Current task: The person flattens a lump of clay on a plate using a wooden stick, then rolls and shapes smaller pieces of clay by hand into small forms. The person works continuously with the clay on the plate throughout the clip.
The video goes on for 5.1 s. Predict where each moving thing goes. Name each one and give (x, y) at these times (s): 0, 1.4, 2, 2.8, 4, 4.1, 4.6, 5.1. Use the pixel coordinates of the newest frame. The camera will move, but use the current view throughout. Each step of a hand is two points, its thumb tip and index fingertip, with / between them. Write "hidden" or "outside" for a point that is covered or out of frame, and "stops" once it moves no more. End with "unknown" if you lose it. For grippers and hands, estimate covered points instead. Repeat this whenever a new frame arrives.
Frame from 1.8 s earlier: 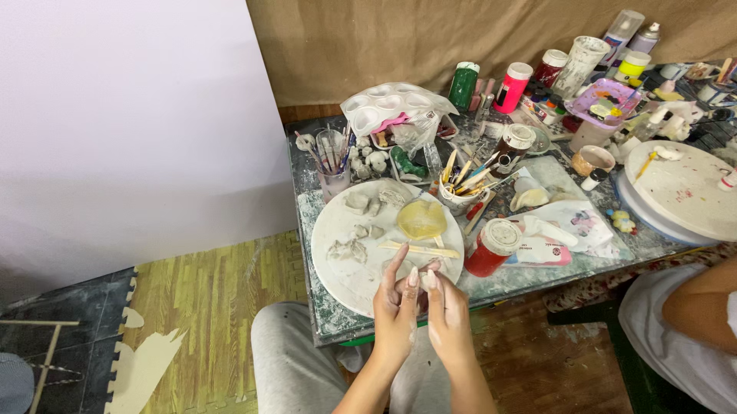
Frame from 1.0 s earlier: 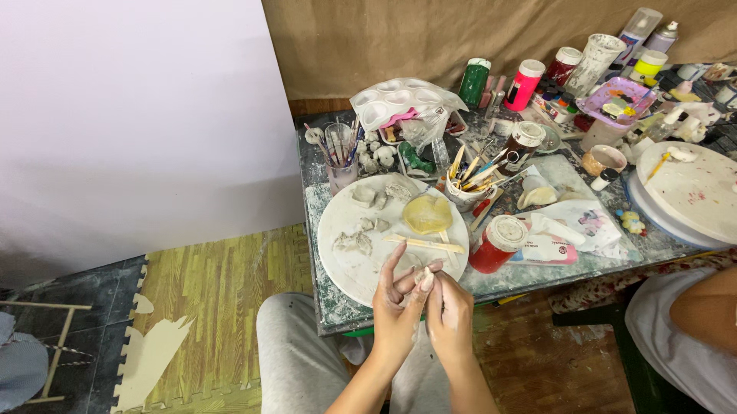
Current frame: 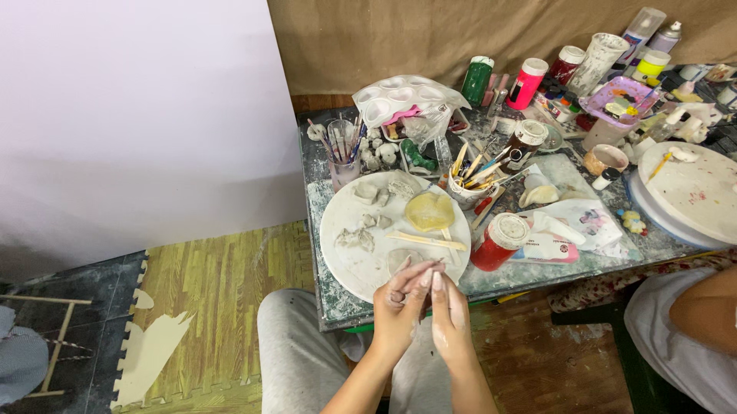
left hand: (429, 281)/(433, 263) (415, 270)/(425, 263) (412, 264)/(433, 271) (422, 273)/(428, 261) (424, 274)/(430, 260) (423, 278)/(431, 269) (419, 267)/(431, 277) (420, 272)/(429, 264)
right hand: (437, 280)/(420, 281) (430, 276)/(420, 273) (437, 270)/(428, 268) (435, 270)/(424, 264) (434, 273)/(422, 276) (437, 273)/(422, 274) (433, 271)/(416, 281) (431, 274)/(422, 283)

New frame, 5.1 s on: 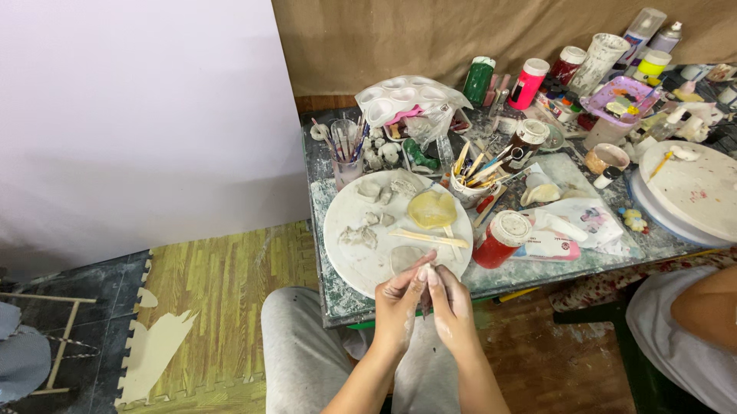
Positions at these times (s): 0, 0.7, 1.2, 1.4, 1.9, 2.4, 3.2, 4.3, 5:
left hand: (422, 273)/(431, 264) (417, 266)/(436, 260) (420, 261)/(424, 255) (421, 265)/(425, 263) (411, 259)/(429, 274) (414, 265)/(425, 262) (413, 270)/(421, 264) (396, 265)/(408, 249) (413, 268)/(422, 268)
right hand: (433, 275)/(424, 284) (428, 275)/(427, 286) (458, 261)/(432, 270) (448, 275)/(451, 260) (436, 271)/(433, 252) (432, 262)/(427, 257) (427, 282)/(425, 258) (423, 278)/(420, 280) (427, 282)/(419, 278)

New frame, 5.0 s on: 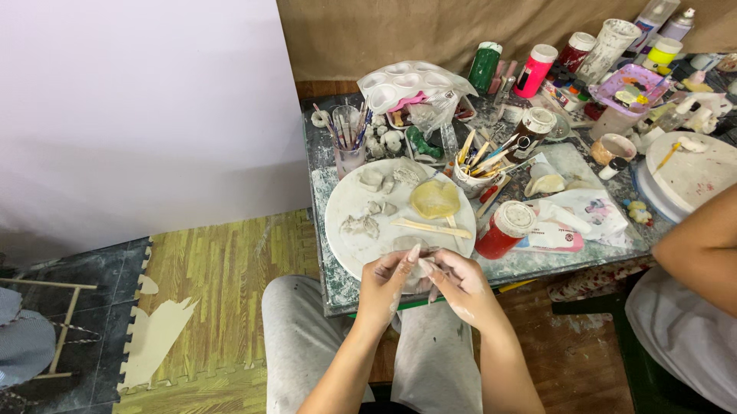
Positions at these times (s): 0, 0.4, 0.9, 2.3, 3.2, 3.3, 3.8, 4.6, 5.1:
small piece of gray clay: (420, 268) (426, 260) (416, 252) (418, 256) (412, 250) (414, 252) (422, 262) (420, 267) (416, 267)
left hand: (415, 256)/(424, 256) (417, 260)/(419, 252) (414, 264)/(405, 243) (409, 258)/(406, 242) (408, 256)/(399, 235) (408, 261)/(398, 238) (418, 265)/(428, 259) (419, 271)/(425, 270) (420, 277)/(427, 269)
right hand: (428, 271)/(421, 267) (441, 254)/(436, 242) (425, 262)/(425, 251) (431, 258)/(422, 243) (416, 279)/(420, 242) (419, 278)/(421, 243) (426, 278)/(432, 254) (425, 283)/(428, 267) (425, 291)/(417, 259)

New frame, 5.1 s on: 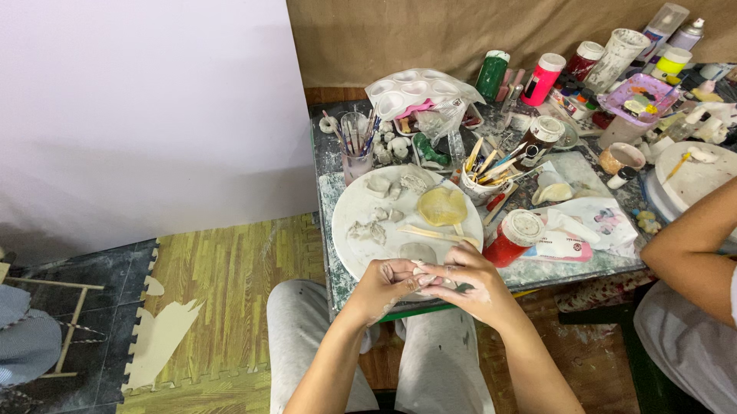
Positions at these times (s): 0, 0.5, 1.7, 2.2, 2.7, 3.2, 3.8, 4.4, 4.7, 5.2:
small piece of gray clay: (420, 271) (415, 268) (415, 264) (412, 255) (420, 262) (419, 260) (414, 256) (412, 263) stops
left hand: (424, 282)/(432, 274) (417, 280)/(422, 248) (413, 266)/(419, 238) (404, 258)/(412, 248) (411, 265)/(417, 249) (413, 265)/(418, 251) (409, 260)/(405, 234) (399, 255)/(408, 239) (404, 260)/(410, 242) (399, 261)/(397, 241)
right hand: (429, 295)/(422, 263) (424, 289)/(416, 264) (425, 280)/(422, 256) (423, 281)/(432, 256) (428, 260)/(416, 258) (424, 260)/(417, 265) (419, 261)/(415, 251) (424, 262)/(413, 257) (422, 273)/(415, 260) (420, 281)/(439, 248)

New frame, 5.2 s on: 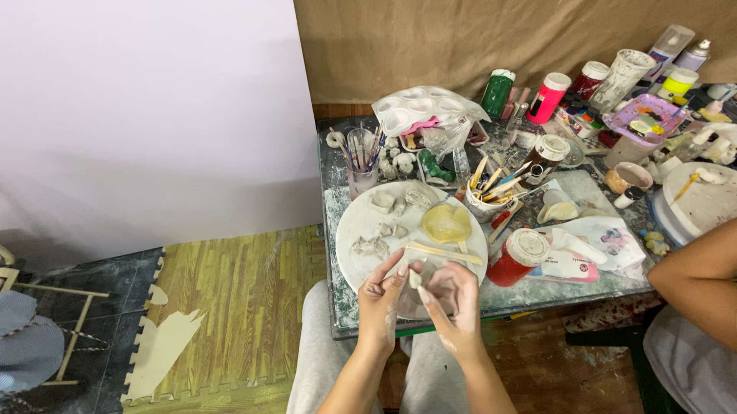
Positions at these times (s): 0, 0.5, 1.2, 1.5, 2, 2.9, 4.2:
left hand: (404, 274)/(402, 254) (417, 290)/(414, 259) (414, 295)/(410, 255) (412, 293)/(410, 256) (417, 289)/(413, 261) (408, 285)/(415, 268) (416, 291)/(427, 290)
right hand: (425, 295)/(444, 263) (418, 306)/(424, 278) (424, 304)/(416, 281) (419, 303)/(414, 281) (420, 304)/(421, 287) (420, 309)/(421, 269) (418, 302)/(422, 283)

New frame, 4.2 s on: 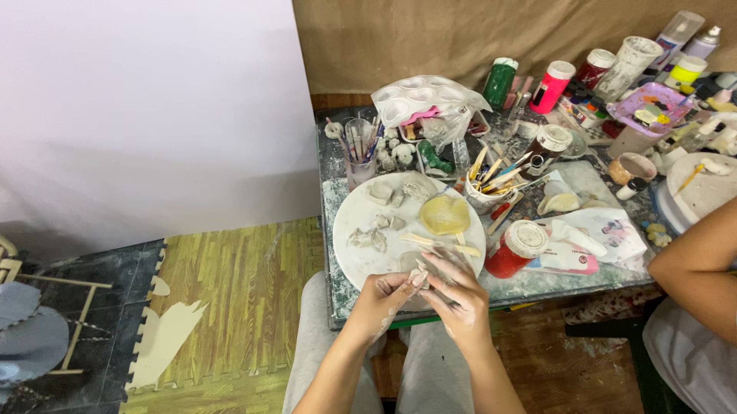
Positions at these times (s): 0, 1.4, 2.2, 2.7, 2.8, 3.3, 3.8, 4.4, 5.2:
small piece of gray clay: (418, 277) (420, 271) (420, 279) (423, 280) (425, 280) (425, 277) (427, 279) (430, 282) (431, 291)
left hand: (418, 282)/(429, 280) (415, 279)/(416, 263) (413, 282)/(399, 253) (417, 276)/(391, 246) (416, 274)/(393, 244) (423, 279)/(407, 251) (422, 283)/(413, 257) (407, 286)/(406, 264) (427, 286)/(417, 257)
right hand: (419, 292)/(424, 273) (420, 289)/(424, 265) (422, 292)/(428, 272) (415, 306)/(446, 266) (414, 306)/(427, 278) (432, 287)/(425, 281) (430, 289)/(423, 284) (433, 281)/(429, 291) (441, 290)/(430, 288)

